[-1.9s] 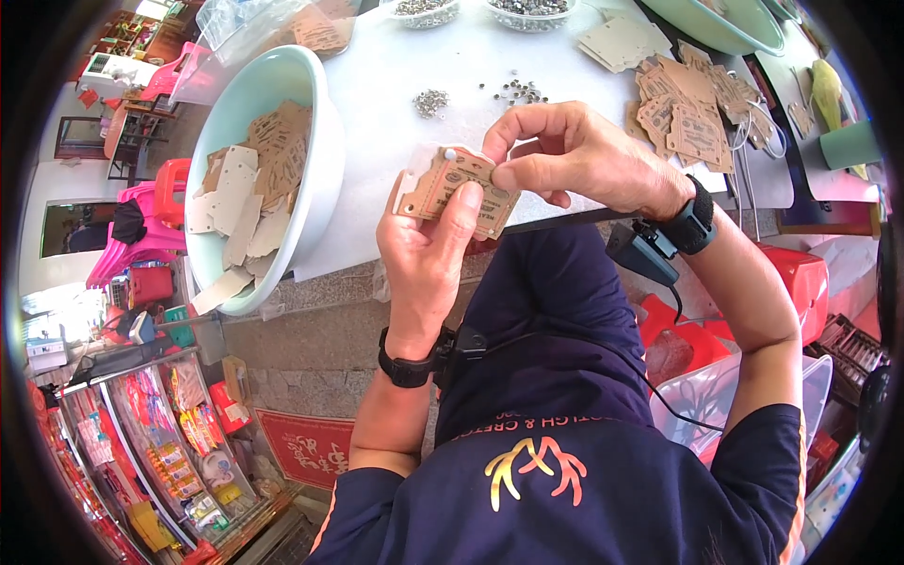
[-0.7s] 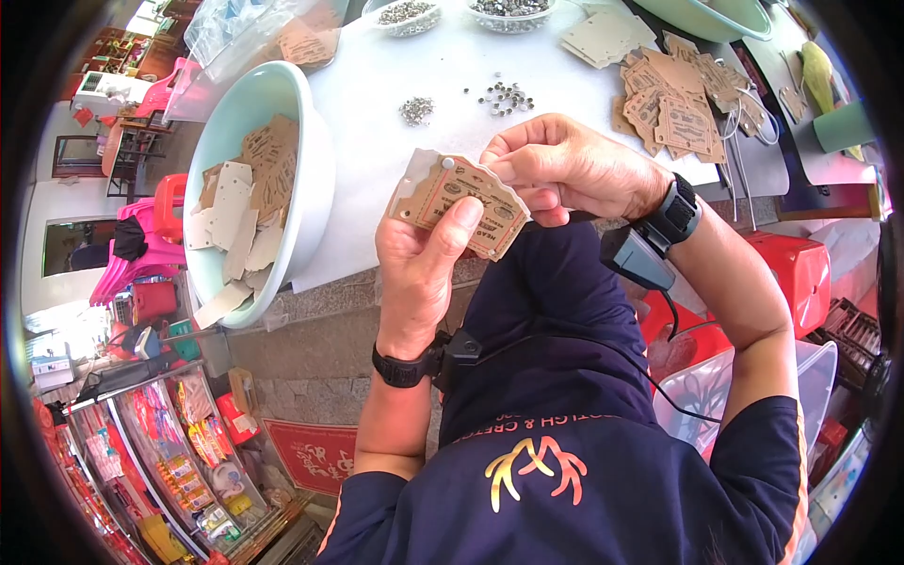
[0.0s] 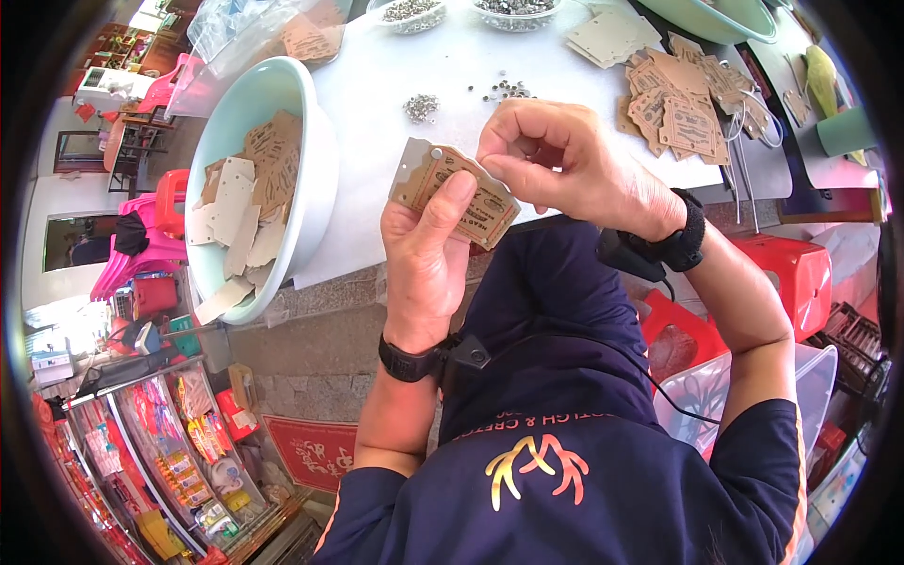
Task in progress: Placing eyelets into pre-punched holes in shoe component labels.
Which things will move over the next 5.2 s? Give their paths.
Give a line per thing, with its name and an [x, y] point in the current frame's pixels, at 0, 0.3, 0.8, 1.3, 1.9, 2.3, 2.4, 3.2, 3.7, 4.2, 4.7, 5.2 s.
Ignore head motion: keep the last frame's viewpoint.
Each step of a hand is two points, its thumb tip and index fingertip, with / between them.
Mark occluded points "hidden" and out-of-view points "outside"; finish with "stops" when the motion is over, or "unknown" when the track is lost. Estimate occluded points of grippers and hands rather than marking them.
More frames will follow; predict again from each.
brown printed label with pale backing: [452, 192] [443, 188] [446, 190] [427, 192] [442, 199] [443, 210] [442, 210] [420, 207] [418, 204] [421, 202] [429, 192] [450, 184]
left hand: [458, 183]/[461, 157] [458, 179]/[451, 155] [461, 174]/[455, 153] [429, 170]/[421, 150] [445, 191]/[449, 164] [450, 202]/[456, 182] [451, 203]/[458, 184] [430, 196]/[432, 179] [429, 193]/[433, 175] [432, 189]/[433, 171] [449, 181]/[448, 161] [475, 176]/[470, 150]
right hand: [492, 167]/[491, 167] [495, 175]/[485, 171] [495, 183]/[481, 184] [487, 186]/[485, 185] [501, 193]/[503, 199] [502, 204]/[505, 211] [500, 205]/[504, 211] [504, 83]/[507, 78] [495, 96]/[506, 90] [512, 163]/[517, 153] [492, 180]/[494, 172] [507, 180]/[505, 168]

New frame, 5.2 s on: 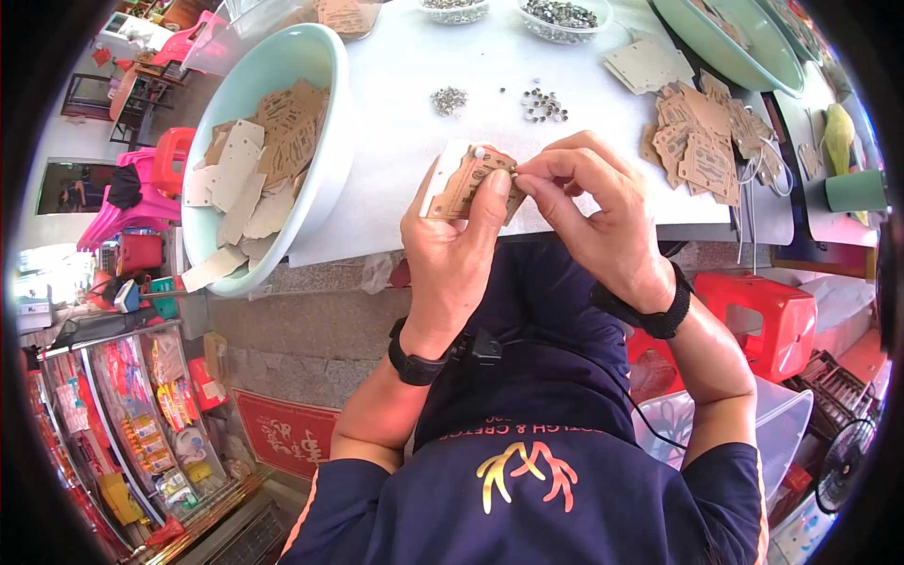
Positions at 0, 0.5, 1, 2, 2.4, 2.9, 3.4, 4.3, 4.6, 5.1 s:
brown printed label with pale backing: [472, 184] [478, 188] [477, 196] [474, 193] [455, 190] [439, 171] [442, 169] [423, 203] stops
left hand: [500, 179]/[496, 153] [510, 184]/[505, 166] [509, 192]/[503, 178] [486, 187]/[489, 162] [462, 175]/[474, 159] [468, 195]/[471, 171] [474, 195]/[479, 175] [452, 224]/[456, 208] stops
right hand: [529, 188]/[530, 176] [531, 186]/[533, 174] [534, 192]/[530, 167] [541, 175]/[521, 174] [523, 194]/[519, 209] [519, 183]/[507, 198] [512, 204]/[504, 208] [472, 110]/[478, 101] [472, 113]/[479, 105] [511, 142]/[519, 141]

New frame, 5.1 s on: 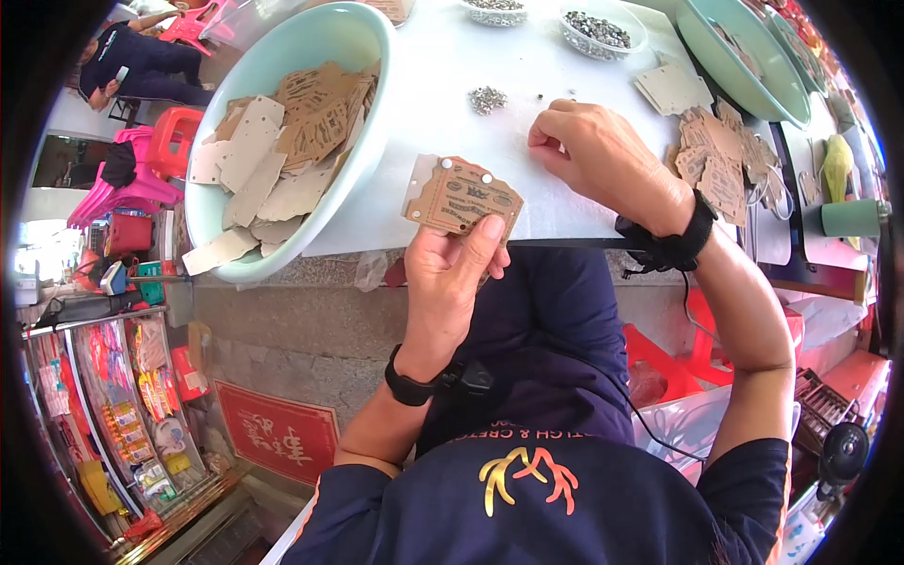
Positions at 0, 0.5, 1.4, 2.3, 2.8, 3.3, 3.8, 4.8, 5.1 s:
brown printed label with pale backing: [462, 198] [467, 169] [503, 163] [502, 159] [492, 158] [512, 157] [508, 154] [502, 164] [488, 166]
left hand: [492, 221]/[493, 203] [498, 192]/[503, 183] [531, 192]/[533, 175] [536, 190]/[532, 158] [529, 184]/[519, 151] [536, 187]/[543, 165] [543, 181]/[538, 152] [533, 188]/[517, 143] [519, 194]/[505, 150]
right hand: [548, 148]/[555, 148] [552, 170]/[552, 169] [568, 185]/[557, 194] [577, 180]/[556, 193] [568, 168]/[545, 185] [585, 179]/[563, 193] [582, 167]/[555, 181] [564, 181]/[553, 179] [601, 64]/[595, 79]

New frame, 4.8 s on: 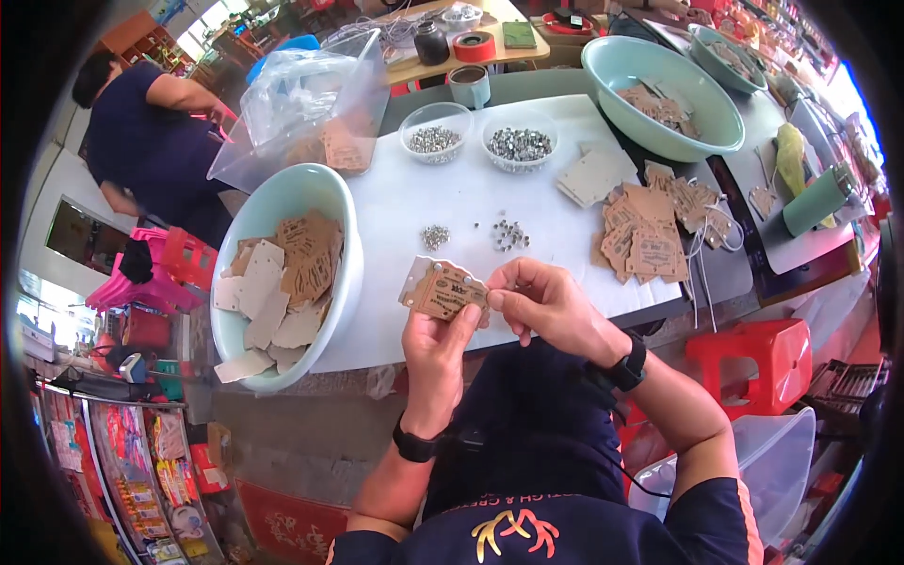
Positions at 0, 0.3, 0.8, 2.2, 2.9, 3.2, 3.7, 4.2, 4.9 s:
brown printed label with pale backing: [445, 291] [438, 292] [444, 292] [448, 319] [438, 312] [435, 297] [433, 296] [434, 293] [417, 295]
pale green mug: [469, 86] [469, 86] [469, 86] [473, 83] [487, 59] [554, 52] [772, 164] [791, 226] [778, 223]
left hand: [471, 306]/[456, 271] [465, 311]/[450, 277] [469, 314]/[458, 280] [471, 338]/[468, 312] [466, 334]/[461, 307] [457, 315]/[450, 288] [454, 315]/[445, 280] [454, 311]/[446, 281] [451, 307]/[437, 275]
right hand: [493, 295]/[489, 294] [496, 197]/[501, 206] [510, 71]/[528, 77] [485, 93]/[500, 101] [507, 68]/[519, 85] [584, 64]/[588, 80] [793, 186]/[788, 200] [800, 242]/[795, 248] [807, 244]/[811, 255]

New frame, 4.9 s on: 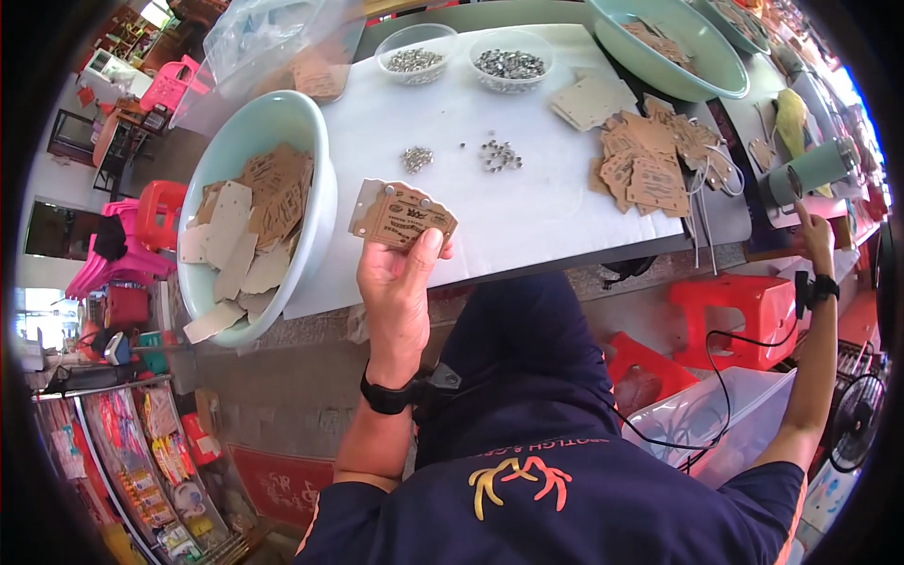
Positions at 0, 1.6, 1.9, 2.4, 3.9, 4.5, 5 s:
brown printed label with pale backing: [403, 216] [405, 223] [398, 220] [401, 215] [426, 198] [423, 203] [425, 206]
left hand: [441, 229]/[425, 194] [435, 243]/[416, 206] [430, 238]/[414, 206] [432, 234]/[417, 200] [459, 212]/[440, 184] [457, 220]/[437, 188] [459, 225]/[444, 196]
right hand: [809, 214]/[811, 225] [485, 136]/[491, 133] [500, 204]/[503, 195] [500, 207]/[507, 200] [484, 222]/[486, 215] [478, 219]/[480, 203] [482, 227]/[486, 214]

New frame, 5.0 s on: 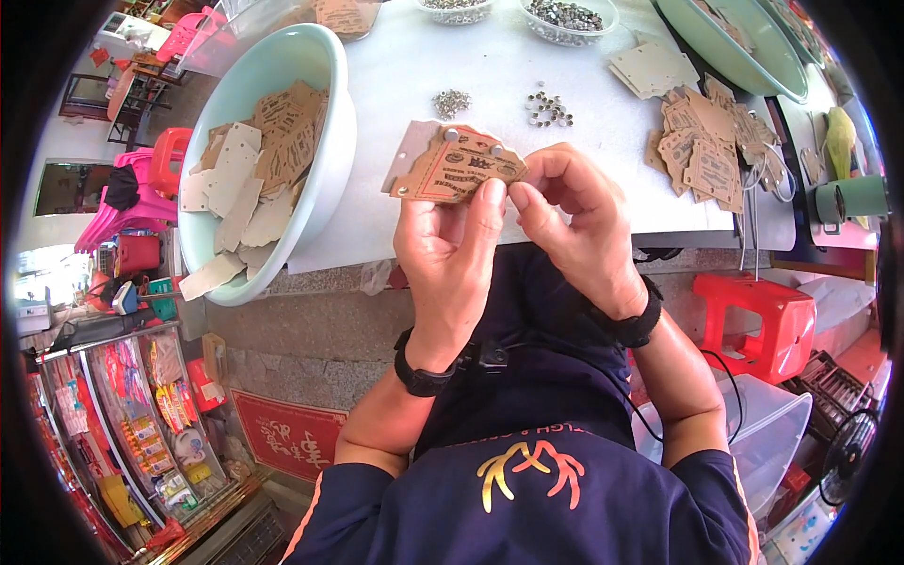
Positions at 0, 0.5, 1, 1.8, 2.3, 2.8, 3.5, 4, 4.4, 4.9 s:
brown printed label with pale backing: [452, 162] [454, 157] [458, 168] [461, 147] [469, 140] [496, 128] [496, 127] [504, 141] [493, 129] [493, 138]
left hand: [492, 188]/[475, 152] [490, 185]/[476, 147] [491, 185]/[483, 157] [490, 165]/[483, 137] [498, 177]/[489, 147] [513, 191]/[516, 170] [510, 186]/[502, 180] [510, 193]/[504, 183] [506, 180]/[503, 167] [513, 193]/[514, 166]
right hand: [517, 192]/[523, 178] [514, 187]/[509, 185] [519, 179]/[514, 170] [516, 165]/[512, 162] [521, 178]/[513, 171] [541, 174]/[526, 175] [534, 176]/[523, 168] [531, 189]/[540, 191] [530, 177]/[534, 184] [543, 191]/[543, 190]

